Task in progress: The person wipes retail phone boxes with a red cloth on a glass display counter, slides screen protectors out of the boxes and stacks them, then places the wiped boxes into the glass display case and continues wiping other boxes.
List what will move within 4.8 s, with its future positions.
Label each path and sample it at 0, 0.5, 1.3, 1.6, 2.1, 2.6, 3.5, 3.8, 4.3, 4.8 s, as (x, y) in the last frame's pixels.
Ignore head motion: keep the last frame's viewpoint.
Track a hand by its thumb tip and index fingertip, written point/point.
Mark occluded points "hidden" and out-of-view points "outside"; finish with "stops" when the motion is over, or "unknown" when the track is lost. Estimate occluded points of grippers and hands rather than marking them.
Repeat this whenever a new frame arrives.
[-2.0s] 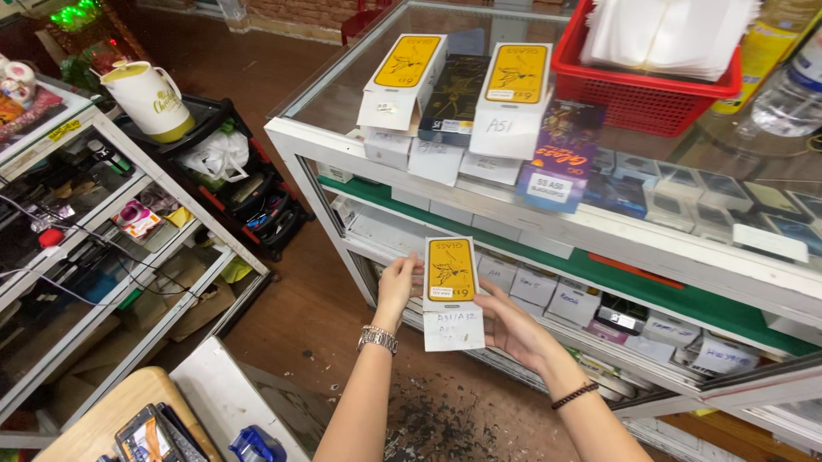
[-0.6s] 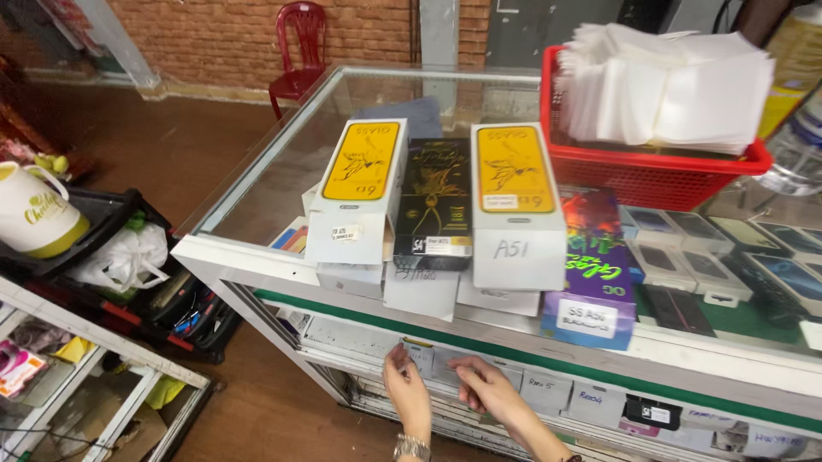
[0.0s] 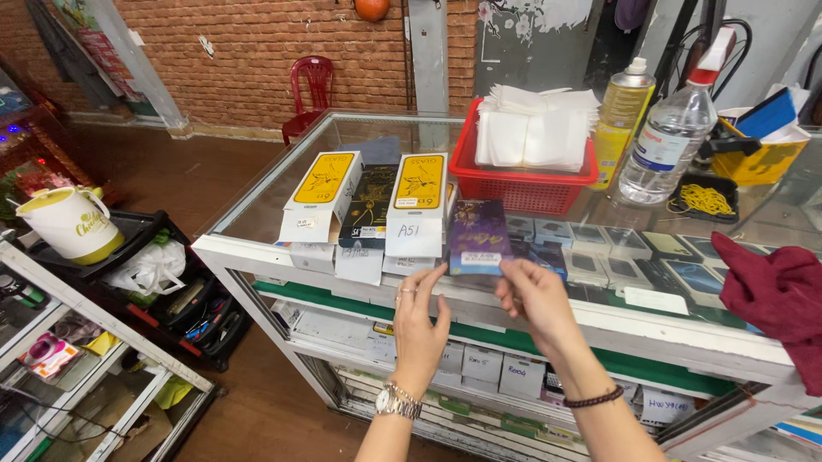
purple SS A50 screen protector box: (479, 236) (537, 258) (573, 308) (583, 295) (559, 339) (581, 329) (564, 358) (580, 365) (558, 327) (595, 338)
dark red cloth: (777, 298) (777, 298) (561, 274) (608, 253) (555, 302) (590, 251) (528, 294) (562, 274) (613, 266) (601, 251)
left hand: (441, 295)/(440, 267) (552, 276)/(549, 263) (582, 314)/(571, 300) (548, 296)/(560, 285) (548, 315)/(548, 300) (572, 332)/(550, 303) (541, 340)/(545, 329) (569, 370)/(567, 343) (546, 341)/(495, 299) (596, 376)/(549, 310)
right hand: (503, 265)/(498, 280) (648, 249)/(628, 259) (580, 284)/(575, 260) (625, 236)/(626, 222) (599, 346)/(607, 326) (614, 260)/(621, 239) (586, 306)/(576, 268) (586, 263)/(581, 238) (663, 257)/(677, 237) (637, 269)/(634, 236)

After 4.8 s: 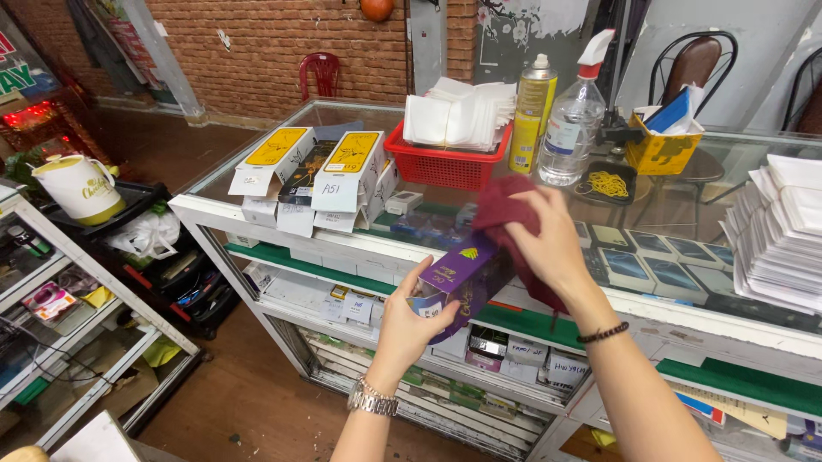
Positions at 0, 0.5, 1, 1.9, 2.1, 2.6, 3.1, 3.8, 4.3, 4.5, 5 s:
purple SS A50 screen protector box: (462, 278) (458, 274) (472, 250) (458, 261) (424, 274) (298, 324) (313, 299) (329, 297) stops
dark red cloth: (511, 225) (556, 230) (565, 242) stops
white and yellow A51 screen protector box: (347, 167) (347, 167) (347, 167) (347, 167) (347, 167) (347, 167) (347, 167) (347, 167) (347, 167) (354, 167) (422, 189)
left hand: (457, 307)/(432, 257) (443, 292)/(419, 258) (431, 250)/(448, 235) (445, 281)/(433, 260) (401, 298)/(398, 275) (277, 342)/(282, 335) (309, 287)/(307, 286) (298, 288)/(274, 292) (307, 191)/(307, 175) (331, 175)/(339, 169) (393, 198)/(409, 213)
right hand: (503, 227)/(508, 202) (545, 238)/(561, 205) (489, 260)/(487, 241) (474, 287)/(492, 248) (431, 298)/(469, 257) (299, 335)/(339, 310) (319, 333)/(330, 330) (347, 299)/(347, 301) (393, 200)/(389, 212) (377, 171)/(385, 183) (473, 188)/(471, 191)

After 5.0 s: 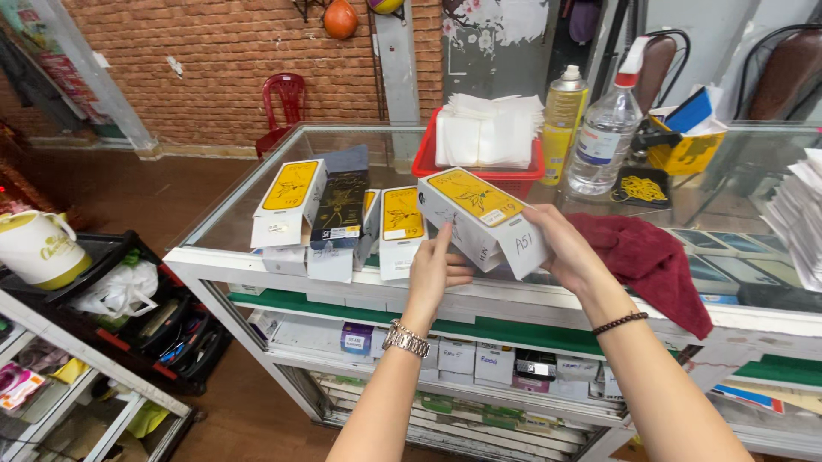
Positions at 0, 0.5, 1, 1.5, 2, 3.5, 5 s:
dark red cloth: (642, 263) (642, 263) (642, 263) (642, 263) (642, 263) (642, 263) (644, 245)
white and yellow A51 screen protector box: (480, 218) (557, 218) (568, 226) (492, 241) (482, 245) (482, 245) (486, 239)
stack of peach screen protectors in white sleeves: hidden hidden (622, 302) (664, 295) (561, 255) (539, 252) (537, 246)
left hand: (440, 229)/(451, 242) (542, 214)/(506, 194) (533, 202)/(494, 192) (461, 214)/(436, 217) (516, 237)/(498, 212) (529, 227)/(524, 224) (461, 239)/(418, 214)
right hand: (529, 210)/(521, 212) (619, 268)/(577, 242) (622, 270)/(580, 252) (725, 315)/(705, 300) (588, 254)/(573, 247) (539, 240)/(543, 245) (588, 243)/(613, 200)

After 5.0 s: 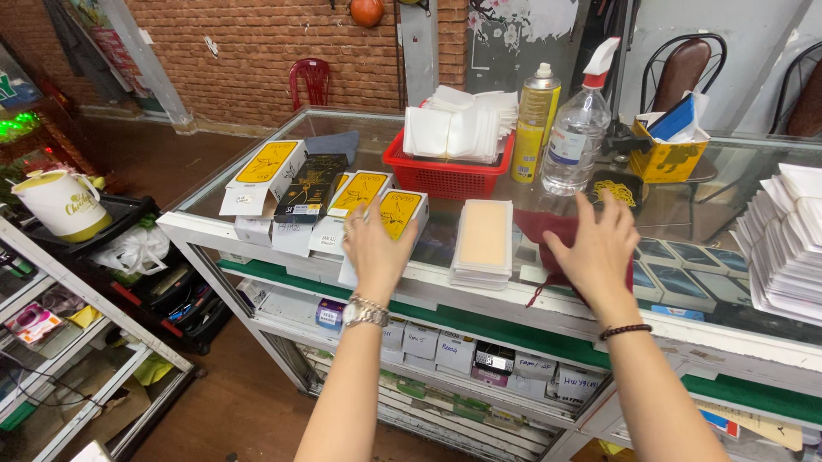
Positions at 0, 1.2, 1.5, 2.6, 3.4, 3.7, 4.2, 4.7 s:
dark red cloth: (565, 244) (357, 304) (310, 343) (408, 354) (394, 386) (432, 369) (457, 347) (447, 340)
white and yellow A51 screen protector box: (396, 221) (332, 332) (312, 350) (378, 386) (349, 334) (375, 378) (407, 386) (394, 398)
left hand: (414, 226)/(375, 198) (379, 351)/(309, 283) (384, 371)/(315, 282) (424, 419)/(391, 322) (351, 315)/(347, 300) (386, 352)/(391, 310) (397, 347)/(409, 325) (398, 349)/(388, 325)
right hand: (540, 242)/(569, 202) (377, 276)/(392, 257) (366, 332)/(384, 288) (426, 345)/(448, 326) (429, 417)/(438, 381) (463, 365)/(472, 339) (481, 354)/(466, 343) (450, 347)/(448, 347)

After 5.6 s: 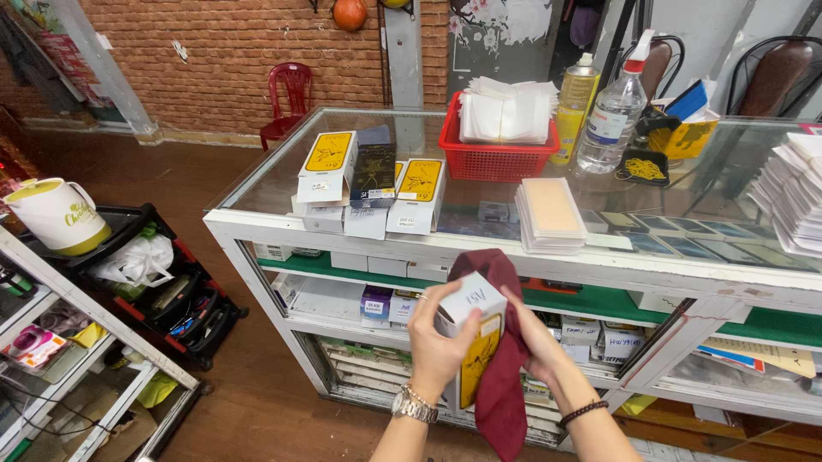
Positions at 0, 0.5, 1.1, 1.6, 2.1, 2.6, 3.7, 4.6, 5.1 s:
dark red cloth: (501, 346) (522, 333) (553, 297) (673, 216) (668, 224) stops
white and yellow A51 screen protector box: (471, 336) (476, 303) (451, 265) (458, 207) (468, 205) stops
stack of peach screen protectors in white sleeves: (551, 213) (551, 213) (551, 213) (551, 213) (546, 212) (540, 210) (589, 251) (604, 274) (593, 280)
left hand: (477, 308)/(457, 277) (444, 283)/(423, 271) (399, 269)/(369, 258) (467, 218)/(418, 242) (533, 210)/(518, 198) (528, 201)/(499, 201) (556, 250)/(573, 248) (553, 276)/(563, 274) (559, 283)/(554, 272)
right hand: (506, 294)/(485, 299) (541, 291)/(525, 285) (553, 283)/(550, 280) (622, 186)/(657, 162) (559, 201)/(559, 220) (553, 201)/(544, 211) (611, 248)/(605, 242) (634, 273)/(621, 262) (631, 279)/(611, 271)

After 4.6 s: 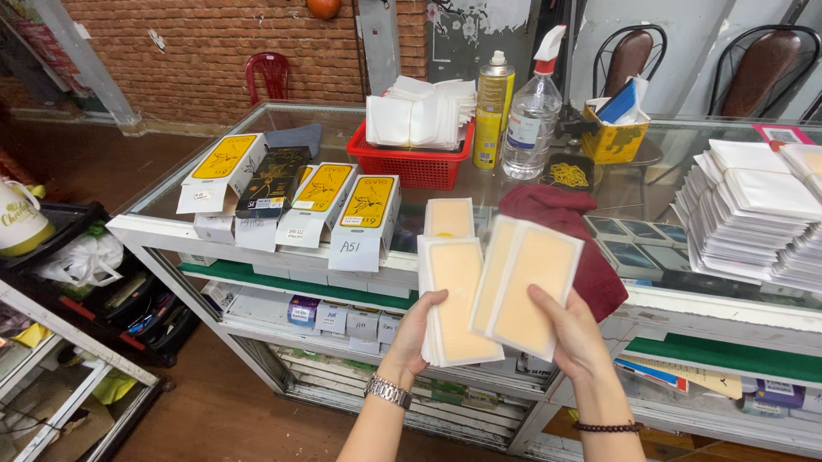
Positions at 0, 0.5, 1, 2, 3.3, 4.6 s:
stack of peach screen protectors in white sleeves: (498, 293) (486, 299) (482, 308) (493, 292) (463, 191) (435, 235)
left hand: (443, 294)/(465, 289) (447, 303)/(454, 288) (451, 298)/(461, 289) (428, 285)/(447, 281) (425, 178)/(431, 162) (343, 232)/(341, 213)
right hand: (529, 292)/(524, 278) (525, 299)/(514, 288) (515, 308)/(504, 302) (531, 298)/(515, 283) (461, 202)/(479, 168) (438, 253)/(438, 246)

